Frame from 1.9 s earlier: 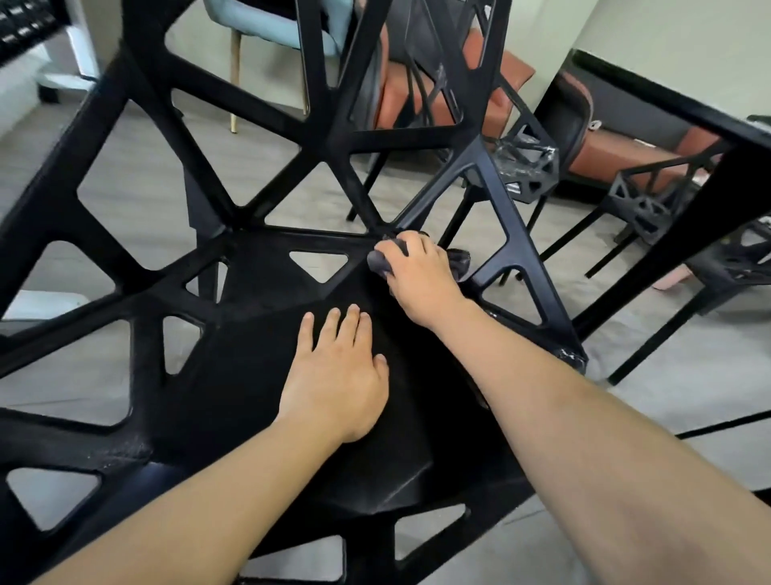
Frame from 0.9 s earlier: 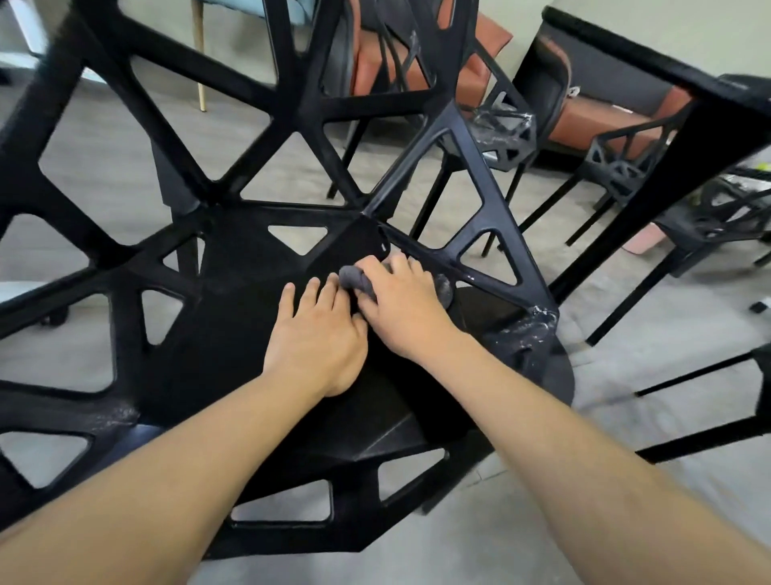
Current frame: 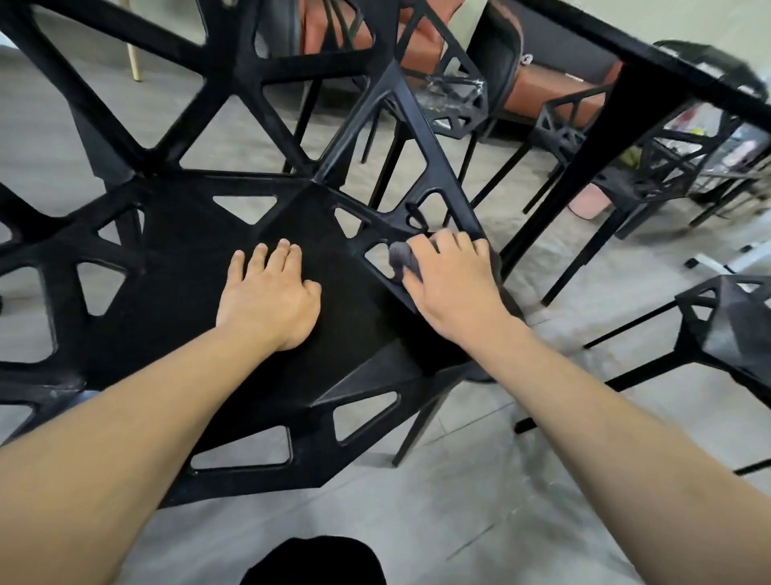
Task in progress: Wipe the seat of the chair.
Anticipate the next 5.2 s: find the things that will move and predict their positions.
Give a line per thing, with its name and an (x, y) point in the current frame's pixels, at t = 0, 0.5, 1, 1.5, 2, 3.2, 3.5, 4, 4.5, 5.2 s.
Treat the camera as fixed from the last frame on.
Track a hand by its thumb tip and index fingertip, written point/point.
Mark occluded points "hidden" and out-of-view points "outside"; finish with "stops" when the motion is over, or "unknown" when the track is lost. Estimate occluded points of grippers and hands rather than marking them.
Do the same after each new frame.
dark gray cloth: (407, 257) (464, 294) (492, 258) (394, 232) (383, 208) (463, 212) (413, 117) (395, 81) (483, 257) (412, 308)
black lattice chair: (241, 241) (246, 237) (247, 242) (243, 243) (239, 237) (249, 237) (251, 234) (251, 232) (251, 238) (256, 246)
left hand: (305, 277)/(291, 241) (304, 278)/(291, 244) (308, 278)/(293, 243) (306, 278)/(291, 242) (305, 271)/(293, 238) (348, 287)/(344, 251) (349, 287)/(345, 247) (346, 281)/(341, 245) (347, 282)/(341, 250) (233, 279)/(249, 273)
right hand: (408, 268)/(419, 248) (463, 316)/(471, 280) (486, 273)/(497, 237) (413, 242)/(411, 221) (389, 218)/(394, 205) (456, 228)/(467, 192) (413, 128)/(428, 105) (400, 86)/(415, 73) (483, 267)/(500, 261) (407, 312)/(420, 303)

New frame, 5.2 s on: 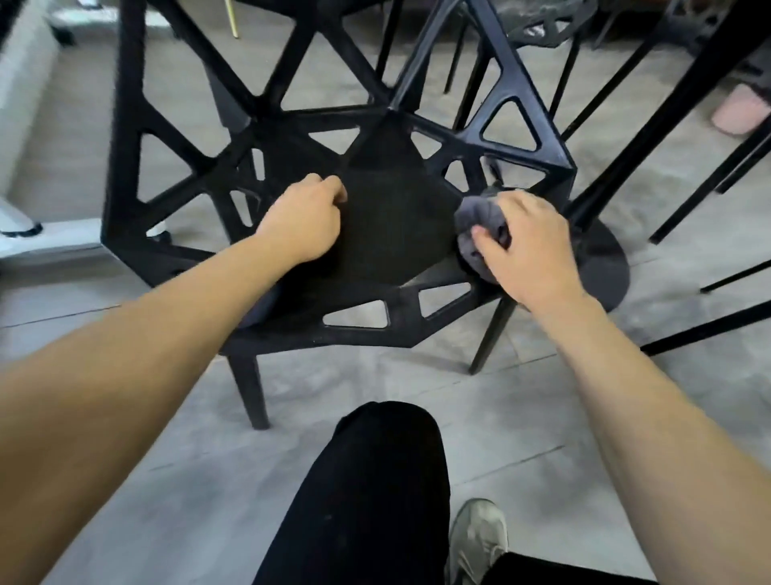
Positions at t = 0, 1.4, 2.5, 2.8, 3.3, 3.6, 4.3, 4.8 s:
dark gray cloth: (478, 224) (409, 215) (259, 126) (251, 152) (249, 95) (249, 115) (246, 116) (350, 120)
black lattice chair: (343, 175) (332, 174) (342, 161) (343, 151) (340, 153) (327, 148) (329, 138) (309, 151)
left hand: (327, 203)/(338, 199) (268, 260)/(284, 243) (260, 250)/(254, 256) stops
right hand: (472, 228)/(487, 221) (411, 232)/(423, 215) (263, 135)/(272, 122) (253, 159)/(257, 139) (258, 104)/(261, 84) (265, 126)/(262, 99) (257, 126)/(257, 114) (349, 124)/(361, 120)

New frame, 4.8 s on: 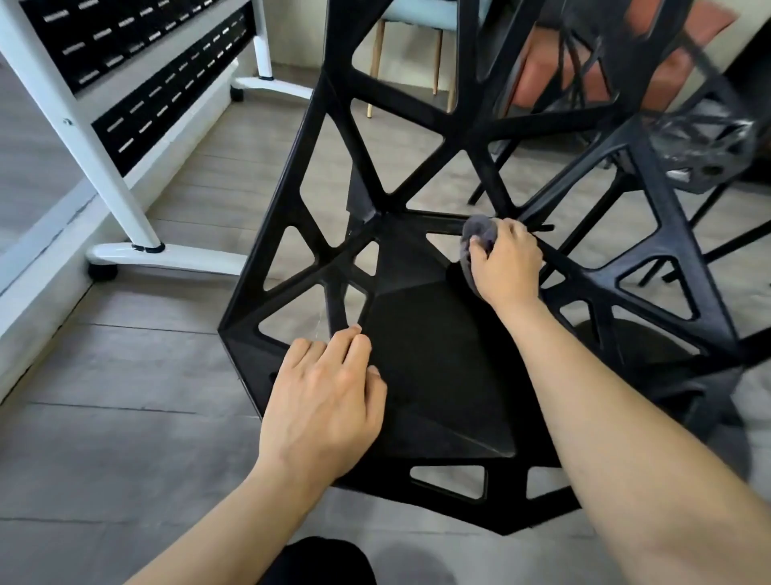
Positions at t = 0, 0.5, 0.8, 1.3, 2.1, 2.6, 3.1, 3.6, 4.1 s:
dark gray cloth: (478, 235) (496, 252) (404, 247) (387, 205) (465, 205) (387, 292) (519, 311) (298, 388) (592, 372)
black lattice chair: (446, 277) (448, 283) (461, 274) (442, 273) (432, 259) (450, 248) (449, 240) (442, 251) (452, 243)
left hand: (366, 366)/(357, 366) (361, 366)/(354, 368) (366, 365)/(358, 370) (368, 362)/(357, 374) (355, 356)/(347, 358) (341, 353)/(345, 339) (229, 368)/(240, 291) (212, 391)/(239, 296) (268, 425)/(276, 345)
right hand: (477, 240)/(489, 237) (503, 259)/(508, 260) (405, 253)/(407, 243) (394, 209)/(415, 199) (465, 207)/(482, 204) (387, 298)/(381, 283) (529, 314)/(534, 307) (313, 424)/(327, 358) (588, 396)/(625, 359)

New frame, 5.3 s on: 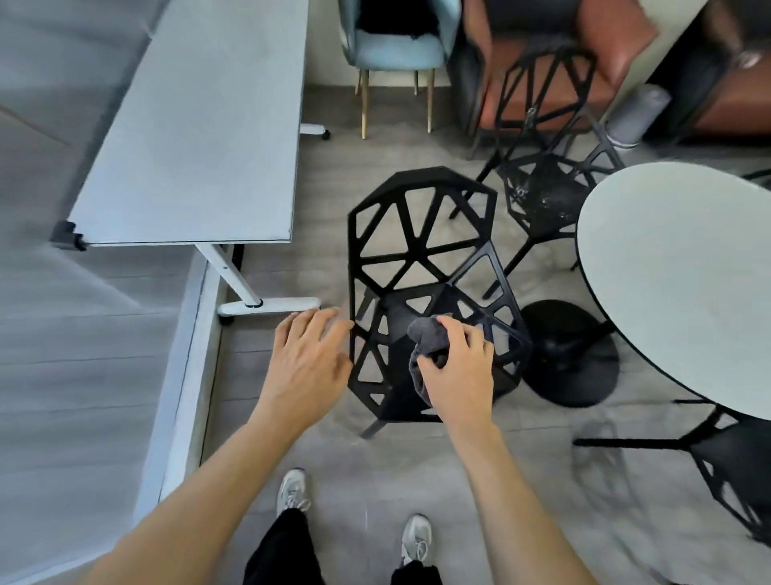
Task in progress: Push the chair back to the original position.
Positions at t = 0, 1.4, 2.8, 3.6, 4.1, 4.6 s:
dark gray cloth: (426, 344) (376, 218) (353, 278) (394, 422) (466, 481) (473, 398)
black lattice chair: (422, 308) (424, 276) (426, 313) (444, 365) (471, 387) (502, 376)
left hand: (338, 357)/(346, 328) (385, 161)/(415, 163) (372, 220)/(388, 214) (354, 345)/(368, 327) (402, 409)/(406, 379) (410, 336)/(421, 324)
right hand: (422, 356)/(440, 320) (374, 220)/(394, 209) (344, 280)/(363, 274) (393, 426)/(404, 410) (462, 485)/(477, 470) (455, 398)/(489, 387)

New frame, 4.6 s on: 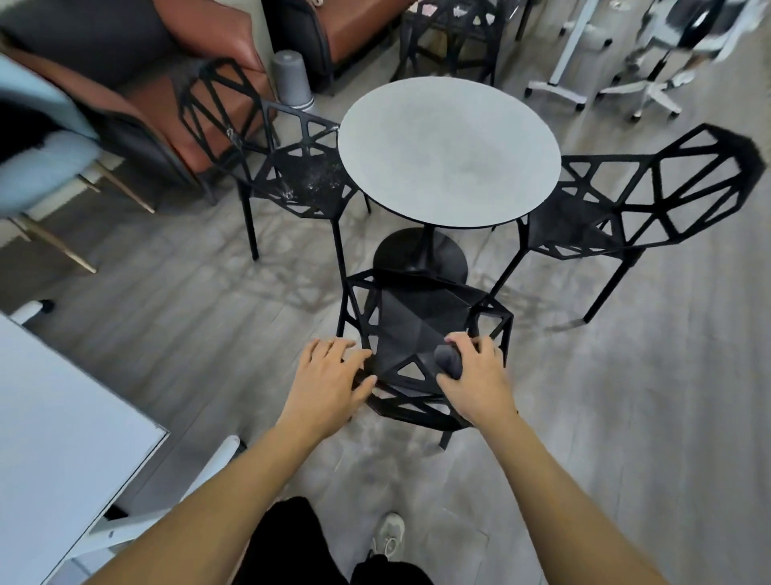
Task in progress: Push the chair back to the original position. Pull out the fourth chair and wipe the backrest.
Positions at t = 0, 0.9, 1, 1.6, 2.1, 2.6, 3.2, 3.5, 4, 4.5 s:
dark gray cloth: (448, 359) (186, 200) (170, 192) (185, 97) (215, 70) (259, 87) (299, 121) (308, 116) (328, 125) (326, 141)
black lattice chair with white smudges: (279, 163) (279, 163) (279, 163) (279, 163) (279, 163) (272, 165) (277, 177) (278, 166) (288, 156) (299, 156)
left hand: (374, 377)/(366, 359) (89, 224)/(76, 201) (72, 211)/(61, 191) (114, 109)/(103, 100) (154, 88)/(150, 84) (199, 123)/(178, 105) (212, 123)/(173, 101) (211, 102)/(177, 80) (228, 73)/(204, 46) (254, 59)/(251, 30)
right hand: (440, 374)/(448, 342) (189, 217)/(180, 186) (173, 206)/(165, 178) (187, 105)/(183, 87) (216, 76)/(215, 61) (259, 93)/(259, 83) (294, 116)/(295, 110) (305, 109)/(309, 104) (327, 115)/(337, 114) (331, 132)/(339, 137)

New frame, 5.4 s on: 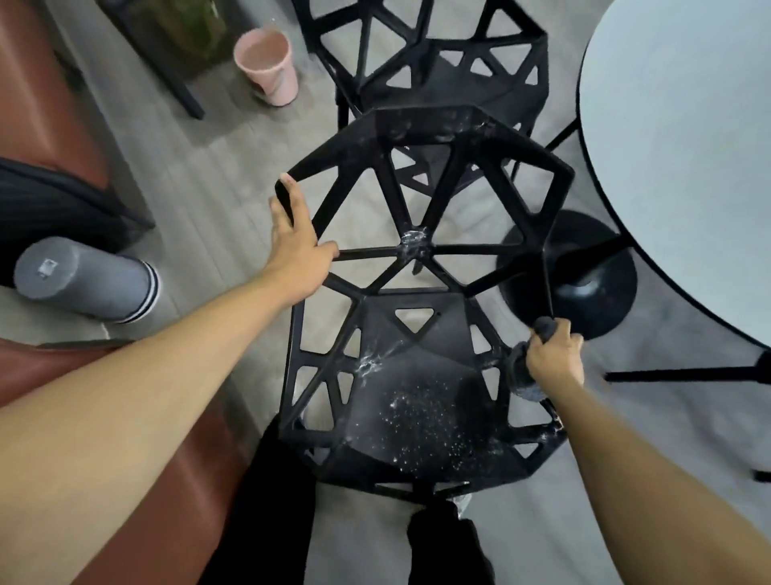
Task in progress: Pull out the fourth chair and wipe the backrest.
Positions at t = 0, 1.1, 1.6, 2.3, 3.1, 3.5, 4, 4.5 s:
dark gray cloth: (530, 356) (500, 426) (444, 492) (494, 251) (595, 357) (482, 182) (630, 362) (622, 301)
black lattice chair with white smudges: (416, 332) (411, 352) (391, 377) (414, 355) (416, 357) (416, 353) (429, 353) (435, 351)
left hand: (329, 244)/(283, 170) (386, 214)/(389, 149) (384, 255)/(400, 192) (436, 192)/(444, 196) (436, 188)/(436, 197) (437, 185)/(438, 193) (459, 184)/(458, 194) (429, 191)/(436, 210)
right hand: (537, 337)/(553, 331) (516, 425)/(540, 438) (460, 501)/(478, 509) (477, 264)/(504, 230) (604, 347)/(648, 359) (476, 178)/(517, 170) (640, 362)/(670, 380) (642, 278)/(682, 289)

